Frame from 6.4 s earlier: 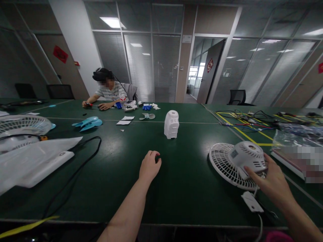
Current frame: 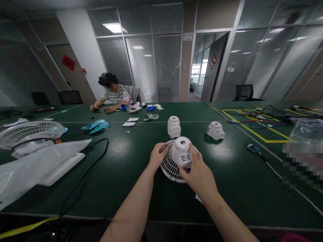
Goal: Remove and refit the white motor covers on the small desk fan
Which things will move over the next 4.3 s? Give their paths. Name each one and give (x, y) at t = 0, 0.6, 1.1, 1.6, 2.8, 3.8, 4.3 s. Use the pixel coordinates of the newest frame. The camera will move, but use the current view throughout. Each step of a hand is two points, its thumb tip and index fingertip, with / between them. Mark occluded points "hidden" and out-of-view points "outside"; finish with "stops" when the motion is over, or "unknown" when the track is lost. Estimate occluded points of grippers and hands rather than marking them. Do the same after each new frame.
small white desk fan with grille and motor: (176, 163) (177, 163) (176, 162) (177, 163) hidden (243, 159) (240, 160)
white vented motor cover: (182, 151) (182, 152) (183, 152) (183, 153) hidden (216, 125) (216, 127)
right hand: (183, 163)/(191, 143) (183, 170)/(195, 148) (182, 166)/(194, 149) (181, 169)/(197, 149) unknown

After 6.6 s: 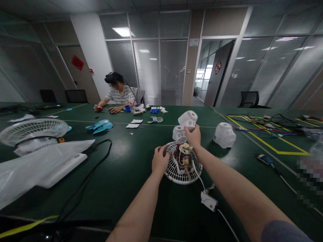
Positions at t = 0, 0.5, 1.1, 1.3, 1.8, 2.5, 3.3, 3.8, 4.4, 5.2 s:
small white desk fan with grille and motor: (182, 163) (182, 167) (182, 168) (181, 168) (182, 168) (250, 174) (247, 173) (247, 173) (209, 169) (182, 163)
white vented motor cover: (188, 120) (191, 152) (190, 157) (190, 157) (191, 156) (265, 166) (226, 126) stops
left hand: (168, 151)/(167, 146) (172, 154)/(169, 149) (173, 154)/(170, 149) (172, 154)/(170, 150) (169, 152)/(168, 150) (169, 155)/(169, 152) (170, 154)/(169, 151) (170, 155)/(169, 152) (173, 155)/(172, 150) (165, 151)/(166, 147)
right hand: (186, 127)/(192, 124) (191, 163)/(204, 144) (190, 171)/(198, 149) (190, 174)/(198, 151) (191, 173)/(204, 149) (260, 177)/(284, 161) (227, 129)/(237, 124) (261, 156)/(275, 144) (222, 172)/(218, 164) (179, 137)/(187, 129)

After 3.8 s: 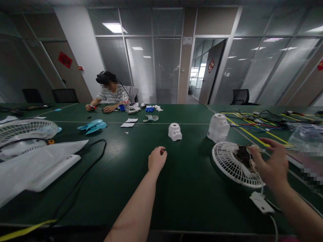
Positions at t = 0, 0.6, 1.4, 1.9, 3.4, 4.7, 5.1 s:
small white desk fan with grille and motor: (238, 164) (203, 162) (177, 159) (178, 159) (174, 161) stops
white vented motor cover: (175, 132) (175, 132) (174, 130) hidden (182, 152) stops
right hand: (249, 147)/(261, 137) (214, 164)/(211, 158) (175, 134)/(182, 126) unknown

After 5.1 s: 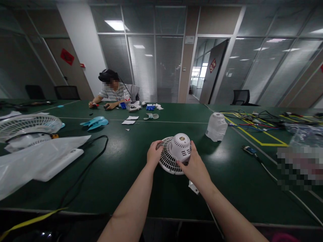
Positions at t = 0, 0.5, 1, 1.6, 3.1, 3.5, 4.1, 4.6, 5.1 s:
small white desk fan with grille and motor: (173, 157) (214, 159) (239, 161) (232, 160) hidden (195, 161) (177, 159) (175, 156) (176, 155)
white vented motor cover: (181, 147) (228, 152) (253, 145) (218, 114) (176, 116) stops
right hand: (180, 160)/(193, 140) (225, 163)/(241, 148) (252, 152)/(268, 143) (217, 120)/(228, 114) unknown

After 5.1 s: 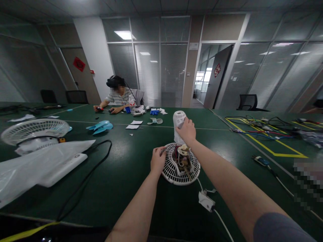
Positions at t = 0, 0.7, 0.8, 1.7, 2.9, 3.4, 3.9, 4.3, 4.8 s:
small white desk fan with grille and motor: (180, 164) (180, 163) (180, 163) (175, 165) (176, 165) (176, 165) (176, 166) (203, 169) (246, 178)
white vented motor cover: (180, 120) (183, 116) (187, 114) (183, 154) (185, 156) (185, 156) (184, 156) (217, 161) (266, 172)
right hand: (178, 126)/(186, 117) (182, 123)/(191, 116) (186, 122)/(196, 115) (181, 168)/(188, 148) (185, 170)/(191, 151) unknown

